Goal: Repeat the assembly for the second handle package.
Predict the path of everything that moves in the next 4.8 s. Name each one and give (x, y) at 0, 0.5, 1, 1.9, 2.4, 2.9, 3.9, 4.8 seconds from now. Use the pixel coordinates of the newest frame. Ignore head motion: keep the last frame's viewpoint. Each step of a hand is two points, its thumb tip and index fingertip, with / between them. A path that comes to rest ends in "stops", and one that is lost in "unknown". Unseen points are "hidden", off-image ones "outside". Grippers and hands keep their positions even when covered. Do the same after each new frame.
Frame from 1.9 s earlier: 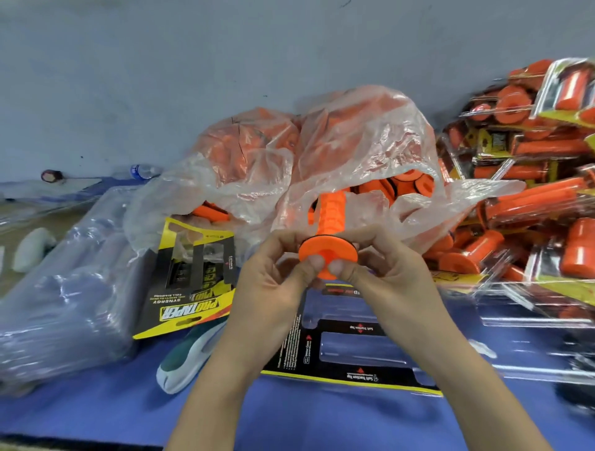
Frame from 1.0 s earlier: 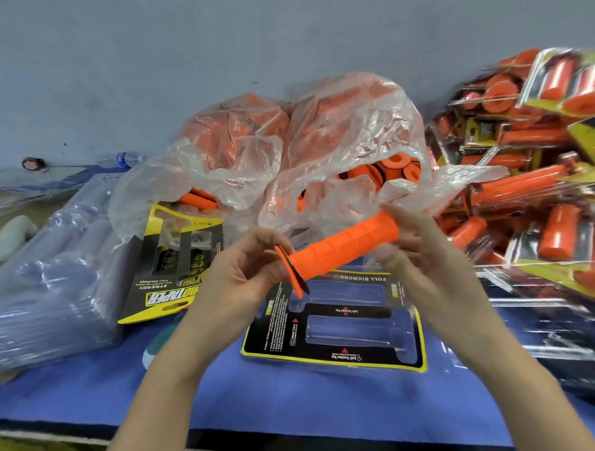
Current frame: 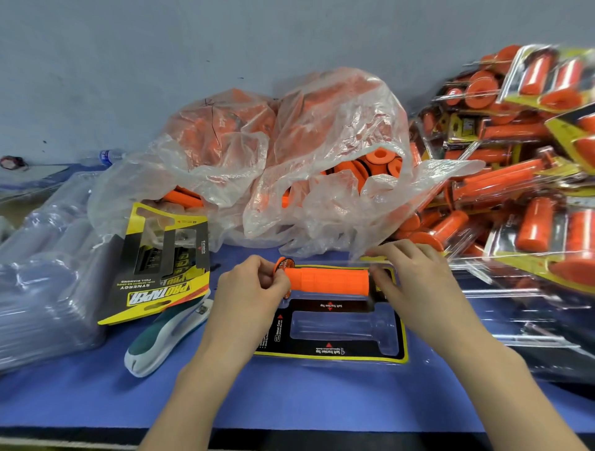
orange handlebar grip: (324, 280) (323, 288) (322, 289) (309, 286) stops
orange handlebar grip: hidden hidden hidden hidden hidden (205, 180) (255, 251) (353, 312)
left hand: (280, 269)/(280, 279) (281, 278)/(281, 287) (291, 263)/(280, 259) (185, 208)/(187, 207) (237, 204)/(222, 188) (205, 189)/(197, 179) (227, 227)/(251, 237) (351, 322)/(343, 300)
right hand: (376, 268)/(372, 256) (370, 280)/(362, 269) (354, 274)/(347, 269) (307, 237)/(301, 239) (303, 229)/(295, 232) (289, 276)/(269, 277) (265, 247)/(264, 221) (458, 231)/(447, 219)

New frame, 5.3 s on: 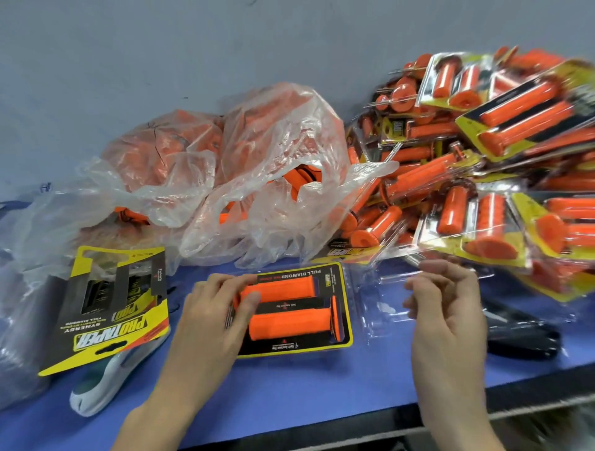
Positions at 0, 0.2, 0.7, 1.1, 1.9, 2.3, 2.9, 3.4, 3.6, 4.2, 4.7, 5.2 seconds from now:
orange handlebar grip: (279, 291) (279, 291) (279, 291) (279, 291) (262, 286) (268, 289) (291, 292) (280, 294) (271, 296) (280, 307) (262, 306) (253, 315)
orange handlebar grip: (293, 323) (293, 323) (293, 323) (293, 323) (272, 318) (271, 317) (311, 316) (290, 321) (273, 327) (254, 346) (227, 336) (207, 334)
clear clamshell package with printed card: (279, 311) (280, 309) (281, 310) (275, 309) (256, 304) (256, 304) (293, 307) (277, 308) (265, 311) (276, 321) (256, 315) (248, 317)
yellow and black ProTaper card: (113, 307) (109, 296) (137, 284) (121, 278) (119, 301) stops
left hand: (256, 295)/(258, 280) (200, 304)/(202, 293) (192, 306)/(200, 296) (145, 307)/(161, 292) (265, 342)/(268, 339) (287, 336)/(287, 339) (213, 337)/(209, 341) (218, 335)/(218, 333) (237, 341)/(240, 344) (211, 345)/(233, 336) (224, 391)/(218, 388) (208, 384)/(207, 382)
right hand: (420, 277)/(423, 270) (457, 325)/(496, 340) (407, 294)/(443, 306) (315, 346)/(298, 339) (317, 341)/(322, 338) (300, 345)/(316, 345) (361, 342)/(381, 334) (305, 340)/(310, 341) (277, 359)/(281, 350) (277, 375)/(294, 372) (283, 367)/(290, 354) (240, 386)/(256, 377)

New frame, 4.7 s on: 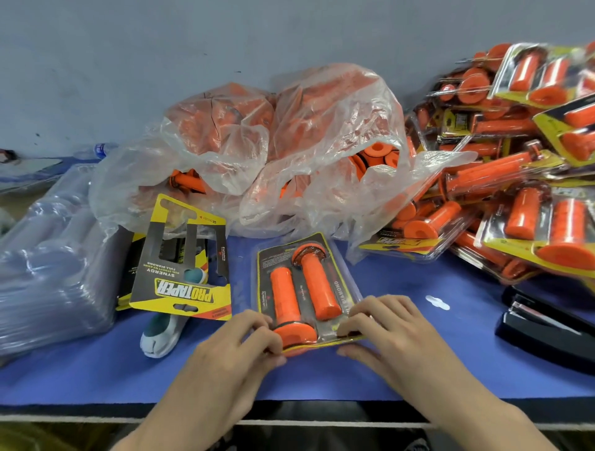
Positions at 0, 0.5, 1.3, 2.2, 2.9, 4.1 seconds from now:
orange handlebar grip: (318, 283) (309, 290) (323, 303) (300, 315) (309, 308) (358, 306)
orange handlebar grip: (287, 305) (269, 301) (277, 303) (285, 288) (289, 281) (318, 323)
clear clamshell package with printed card: (303, 292) (292, 294) (312, 301) (321, 304) (318, 295) (340, 314)
left hand: (281, 357)/(275, 353) (265, 348)/(262, 347) (270, 373)/(261, 339) (261, 339)/(264, 334) (265, 333)/(242, 337) (280, 360)/(273, 368)
right hand: (338, 343)/(343, 333) (297, 354)/(310, 349) (281, 355)/(287, 354) (311, 333)/(318, 335) (374, 325)/(377, 324) (351, 377)/(352, 379)

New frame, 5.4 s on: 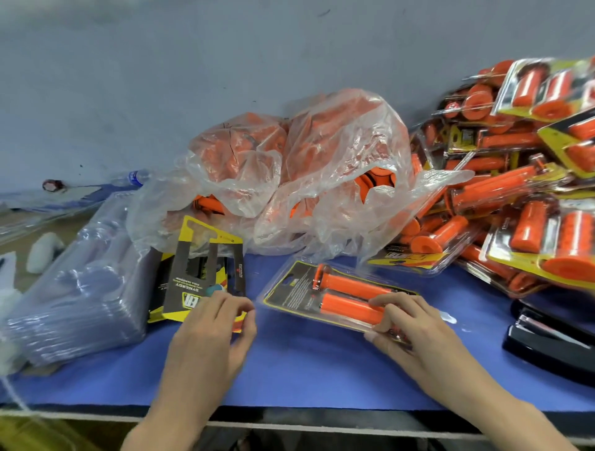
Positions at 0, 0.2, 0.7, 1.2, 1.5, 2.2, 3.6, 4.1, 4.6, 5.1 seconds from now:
orange handlebar grip: (353, 286) (347, 285) (345, 280) (347, 278) (354, 275) (346, 281) (341, 281) (348, 279) stops
orange handlebar grip: (355, 310) (347, 309) (343, 308) (344, 305) (347, 299) (342, 308) (329, 301) (336, 302) stops
yellow and black ProTaper card: (206, 272) (206, 272) (221, 273) (222, 299) stops
teal and white stapler: (212, 293) (193, 332) (156, 264) (216, 272) (292, 334) (309, 350) hidden hidden (279, 347) (292, 359)
left hand: (251, 317)/(248, 315) (182, 354)/(166, 355) (185, 286)/(167, 265) (209, 234)/(246, 259) (304, 295)/(317, 328) (330, 305)/(340, 348) unknown
right hand: (368, 335)/(388, 339) (360, 335)/(384, 338) (354, 337)/(373, 340) (359, 340)/(363, 339) (357, 332)/(361, 331) (349, 343)/(352, 341) (336, 339)/(335, 301) (342, 327)/(345, 326) (342, 332)/(346, 331) (341, 330)/(345, 331)

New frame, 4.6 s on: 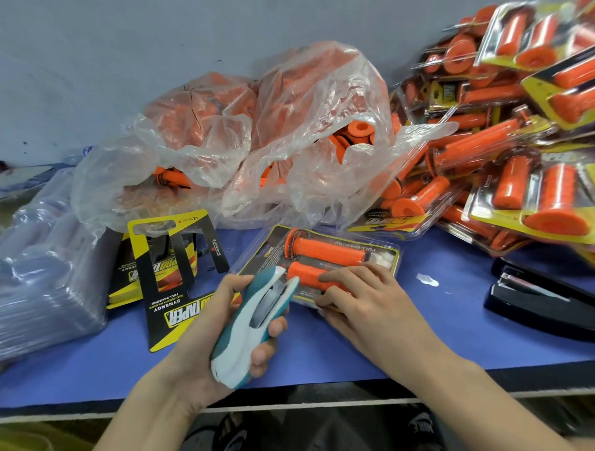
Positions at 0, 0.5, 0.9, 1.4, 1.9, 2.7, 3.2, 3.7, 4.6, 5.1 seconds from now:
orange handlebar grip: (325, 250) (326, 251) (325, 252) (326, 251) (330, 251) (326, 252) (332, 251) (328, 252) (330, 251) (302, 249)
clear clamshell package with printed card: (314, 265) (317, 266) (318, 267) (322, 267) (320, 266) (315, 269) (323, 268) (322, 268) (321, 268) (282, 256)
teal and white stapler: (253, 326) (268, 339) (279, 333) (277, 332) (281, 285) (295, 333) (297, 334) (297, 339) (227, 332) (187, 329)
left hand: (266, 279)/(298, 310) (265, 276)/(293, 284) (283, 267)/(277, 281) (276, 256)/(300, 278) (279, 241)/(290, 261) (330, 279)/(336, 320) (334, 279)/(335, 324) (332, 283)/(330, 327) (237, 271)/(263, 300) (173, 269)/(230, 281)
right hand: (323, 305)/(328, 304) (322, 303)/(327, 304) (321, 306)/(327, 307) (326, 310)/(328, 309) (337, 314)/(335, 304) (329, 324)/(340, 314) (331, 323)/(348, 317) (336, 323)/(322, 279) (339, 298)/(341, 304) (354, 272)/(354, 267)

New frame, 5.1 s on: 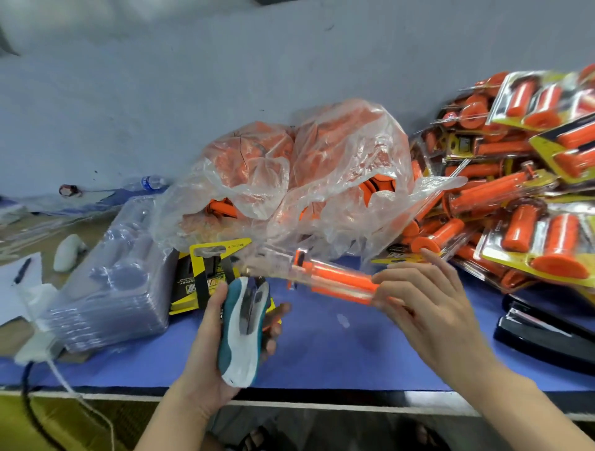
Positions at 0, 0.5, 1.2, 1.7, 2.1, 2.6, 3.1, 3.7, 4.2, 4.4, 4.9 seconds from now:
orange handlebar grip: (337, 272) (333, 331) (330, 328) (325, 310) (328, 311) (320, 306) (322, 307) (324, 298) (330, 282) (349, 281) (336, 279)
orange handlebar grip: (342, 288) (374, 323) (348, 303) (328, 282) (329, 283) (325, 281) (326, 279) (327, 277) (323, 272) (330, 297) (379, 297)
clear clamshell package with printed card: (321, 277) (349, 352) (355, 339) (338, 312) (344, 312) (335, 303) (338, 303) (332, 296) (330, 280) (347, 268) (357, 277)
teal and white stapler: (243, 330) (253, 367) (274, 365) (291, 350) (285, 344) (324, 387) (332, 373) (269, 369) (245, 308) (208, 332) (208, 332)
left hand: (235, 282)/(276, 295) (257, 310)/(275, 320) (280, 320)/(301, 333) (296, 298)/(314, 331) (293, 293)/(310, 319) (364, 337)/(365, 398) (373, 327)/(372, 375) (310, 323)/(303, 387) (270, 288)/(247, 251) (324, 282)/(314, 274) (309, 274)/(327, 280)
right hand: (377, 293)/(377, 290) (423, 327)/(402, 317) (355, 287)/(349, 289) (344, 309)/(342, 293) (383, 369)/(381, 363) (409, 362)/(377, 355) (367, 371)/(359, 329) (365, 342)/(360, 334) (378, 280)/(378, 281) (380, 239)/(377, 238) (404, 256)/(386, 258)

